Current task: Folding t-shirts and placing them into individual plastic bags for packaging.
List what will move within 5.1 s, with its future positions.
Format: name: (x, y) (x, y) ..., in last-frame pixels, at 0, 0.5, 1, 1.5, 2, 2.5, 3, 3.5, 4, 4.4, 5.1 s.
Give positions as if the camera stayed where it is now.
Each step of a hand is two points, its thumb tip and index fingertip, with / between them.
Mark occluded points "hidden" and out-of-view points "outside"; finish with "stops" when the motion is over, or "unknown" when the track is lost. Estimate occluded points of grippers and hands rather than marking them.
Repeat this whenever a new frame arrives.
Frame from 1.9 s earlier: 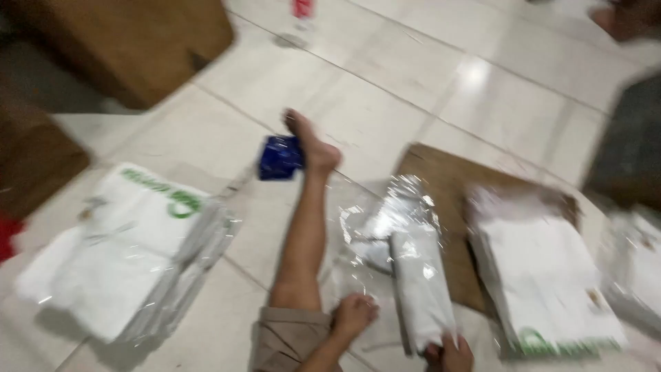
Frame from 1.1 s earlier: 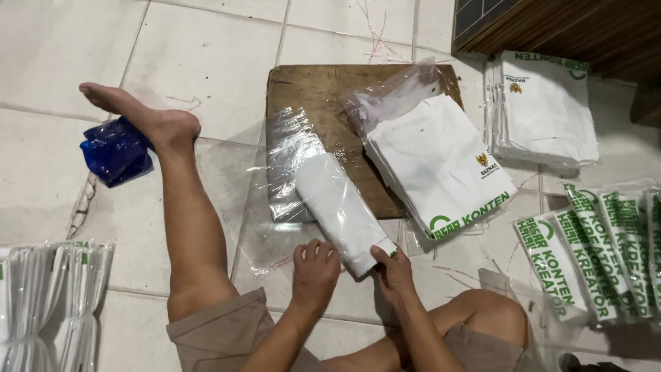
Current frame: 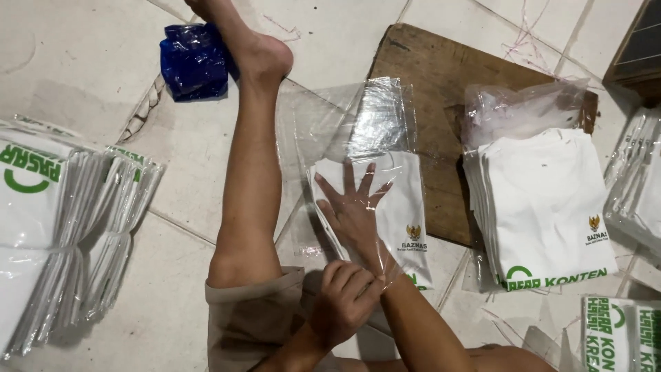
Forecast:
white t-shirt with green print: (377, 222) (373, 231) (371, 230) (379, 230) (375, 234) (376, 237) (386, 209) (441, 205) (398, 259) (380, 261) (369, 257)
clear plastic bag: (362, 191) (363, 201) (369, 213) (377, 213) (374, 216) (376, 221) (386, 204) (441, 205) (396, 246) (381, 250) (369, 244)
left hand: (250, 21)/outside (250, 27)/outside (309, 231)/(303, 228) (334, 250)/(327, 256) (322, 256)/(327, 264) (323, 259)/(326, 268) (329, 247)/(332, 250) (343, 201)/(336, 186) (317, 196)/(312, 186) (330, 222)/(323, 218) (323, 180)/(325, 179)
right hand: (321, 202)/(320, 176) (320, 216)/(316, 191) (434, 286)/(450, 271) (449, 256)/(446, 252) (436, 255)/(436, 268) (438, 260)/(436, 272) (452, 246)/(447, 256) (532, 217)/(523, 220) (492, 208)/(483, 202) (430, 269)/(442, 270) (348, 176)/(348, 171)

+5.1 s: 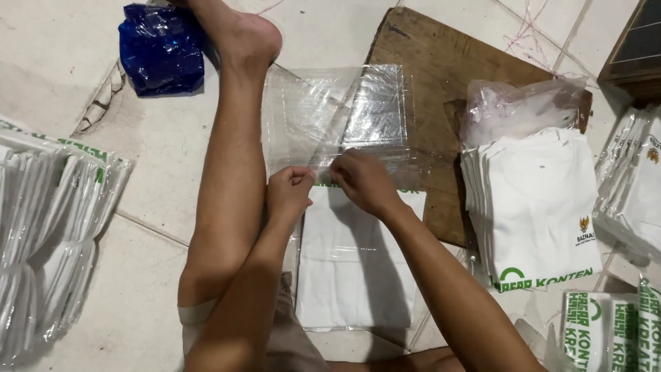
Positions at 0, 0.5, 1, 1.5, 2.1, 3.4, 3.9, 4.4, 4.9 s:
white t-shirt with green print: (358, 258) (355, 256) (362, 254) (365, 264) (366, 254) (367, 250) (367, 259) outside outside
clear plastic bag: (358, 246) (354, 244) (363, 242) (366, 252) (366, 241) (367, 250) (367, 259) outside outside
left hand: (310, 176)/(312, 174) (302, 175)/(308, 169) (309, 175)/(315, 170) (309, 181)/(312, 174) (310, 167)/(308, 164) (298, 201)/(308, 197) (309, 214)/(305, 178) unknown
right hand: (337, 173)/(338, 168) (313, 166)/(318, 168) (626, 201)/(625, 192) outside (429, 174)/(433, 177) (426, 198)/(420, 197) (392, 193)/(391, 177) outside outside

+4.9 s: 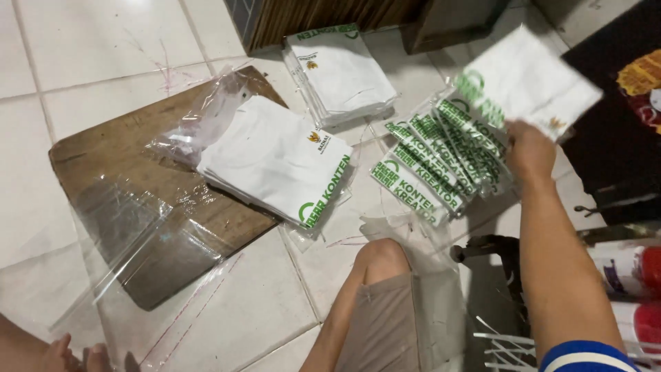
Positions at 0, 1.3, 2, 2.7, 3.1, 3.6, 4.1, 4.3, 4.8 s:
white t-shirt with green print: (529, 88) (497, 115) stops
clear plastic bag: (529, 88) (497, 115) stops
white t-shirt with green print: (279, 160) (275, 150) (286, 167) (273, 170) (275, 207) (283, 291) (250, 293) (242, 298) (243, 294)
clear plastic bag: (145, 263) (145, 263) (145, 263) (145, 263) (158, 262) (166, 255) (146, 247) (150, 249) (158, 241)
left hand: (96, 345)/(67, 332) (225, 164)/(227, 153) (244, 140)/(239, 139) (207, 158)/(192, 146) (158, 336)/(145, 334) (162, 323)/(155, 323) (144, 329)/(146, 318) (143, 325)/(145, 314) (131, 327)/(139, 300)
right hand: (524, 138)/(511, 119) (325, 182)/(317, 177) (340, 178)/(342, 176) (265, 162)/(276, 154) (257, 197)/(265, 193) (269, 278)/(270, 263) (257, 297)/(253, 273) (247, 305)/(245, 283) (248, 310)/(246, 292)

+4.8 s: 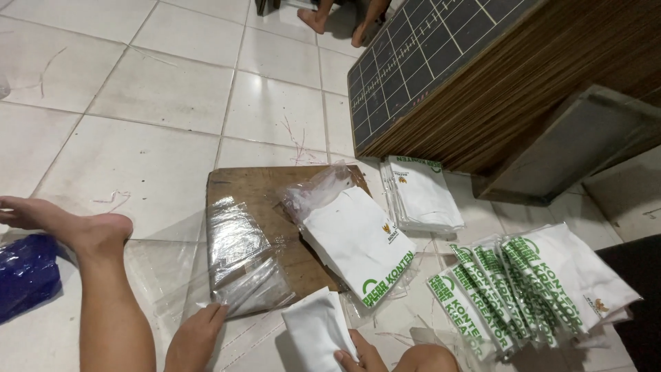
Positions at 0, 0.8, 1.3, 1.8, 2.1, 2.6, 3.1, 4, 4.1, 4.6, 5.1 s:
white t-shirt with green print: (322, 336) (264, 329) (274, 351) (283, 361) (288, 370) (279, 368) (276, 352) (247, 298) (254, 290) (269, 275) (262, 280)
clear plastic bag: (243, 269) (241, 264) (236, 269) (240, 286) (243, 293) (246, 303) (249, 309) (232, 302) (235, 300) (240, 284) (238, 275)
left hand: (204, 332)/(224, 309) (228, 324)/(225, 284) (213, 337)/(233, 299) (247, 356)/(266, 323) (261, 353)/(262, 328) (246, 341)/(236, 341) (250, 343)/(247, 343) (251, 358)/(249, 351) (246, 355)/(243, 349) (289, 343)/(282, 322) (266, 330)/(271, 326)
right hand: (335, 348)/(329, 334) (289, 335)/(286, 317) (276, 331)/(272, 316) (279, 336)/(271, 325) (287, 344)/(279, 334) (277, 341)/(271, 331) (277, 336)/(272, 326) (289, 322)/(292, 327) (294, 314)/(296, 320) (309, 302)/(327, 306) (258, 337)/(265, 294)

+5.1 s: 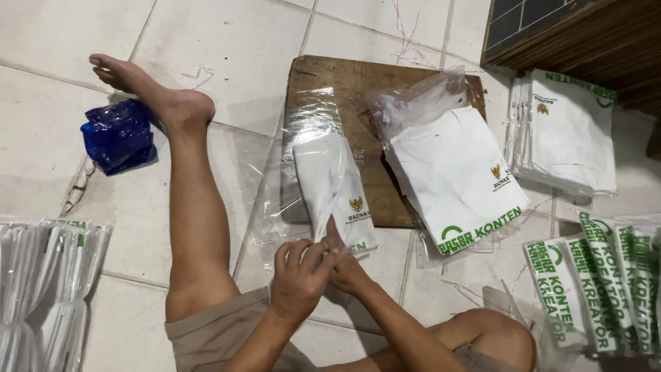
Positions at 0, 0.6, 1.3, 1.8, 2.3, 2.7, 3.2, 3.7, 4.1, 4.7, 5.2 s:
white t-shirt with green print: (333, 196) (317, 195) (308, 203) (315, 209) (316, 209) (318, 210) (316, 212) (317, 196) (334, 196) (328, 243) (321, 248)
clear plastic bag: (308, 186) (295, 186) (299, 190) (309, 202) (312, 205) (314, 205) (313, 208) (317, 196) (334, 196) (326, 235) (319, 238)
left hand: (327, 253)/(333, 251) (322, 249)/(321, 249) (286, 248)/(272, 234) (278, 254)/(284, 253) (283, 258)/(287, 257) (277, 258)/(282, 256) (271, 259)/(277, 256) (262, 209)/(257, 196) (223, 188)/(221, 175) (275, 243)/(264, 236) (262, 217)/(254, 218)
right hand: (318, 252)/(333, 211) (273, 202)/(276, 184) (272, 216)/(257, 192) (386, 247)/(389, 234) (381, 250)/(378, 243) (384, 242)/(382, 246) (379, 225)/(380, 238) (381, 198)/(381, 209) (429, 183)/(430, 194) (380, 243)/(386, 237) (374, 250)/(383, 241)

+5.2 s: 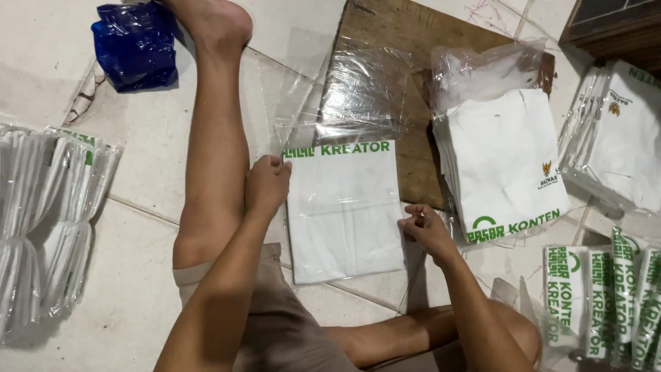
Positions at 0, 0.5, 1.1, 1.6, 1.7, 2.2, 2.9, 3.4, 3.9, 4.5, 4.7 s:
white t-shirt with green print: (344, 212) (343, 211) (337, 208) (335, 200) (343, 201) (345, 216) (345, 205) (345, 202) (347, 200) (345, 207) (346, 225)
clear plastic bag: (344, 202) (343, 200) (336, 197) (335, 188) (344, 189) (345, 204) (344, 195) (346, 195) (347, 200) (345, 207) (346, 225)
left hand: (289, 168)/(277, 167) (285, 136)/(286, 140) (278, 133)/(284, 125) (282, 132)/(287, 130) (281, 134)/(286, 133) (286, 138)/(288, 132) (288, 133)/(287, 131) (285, 138)/(286, 133) (287, 152)/(293, 147) (279, 177)/(282, 145) (272, 151)/(268, 125)
right hand: (399, 224)/(407, 216) (380, 152)/(386, 154) (287, 130)/(290, 125) (343, 89)/(344, 95) (439, 60)/(422, 73) (605, 308)/(599, 319) (394, 120)/(397, 120) (398, 129)/(401, 125) (401, 145)/(396, 139) (363, 156)/(359, 139) (386, 188)/(385, 180)

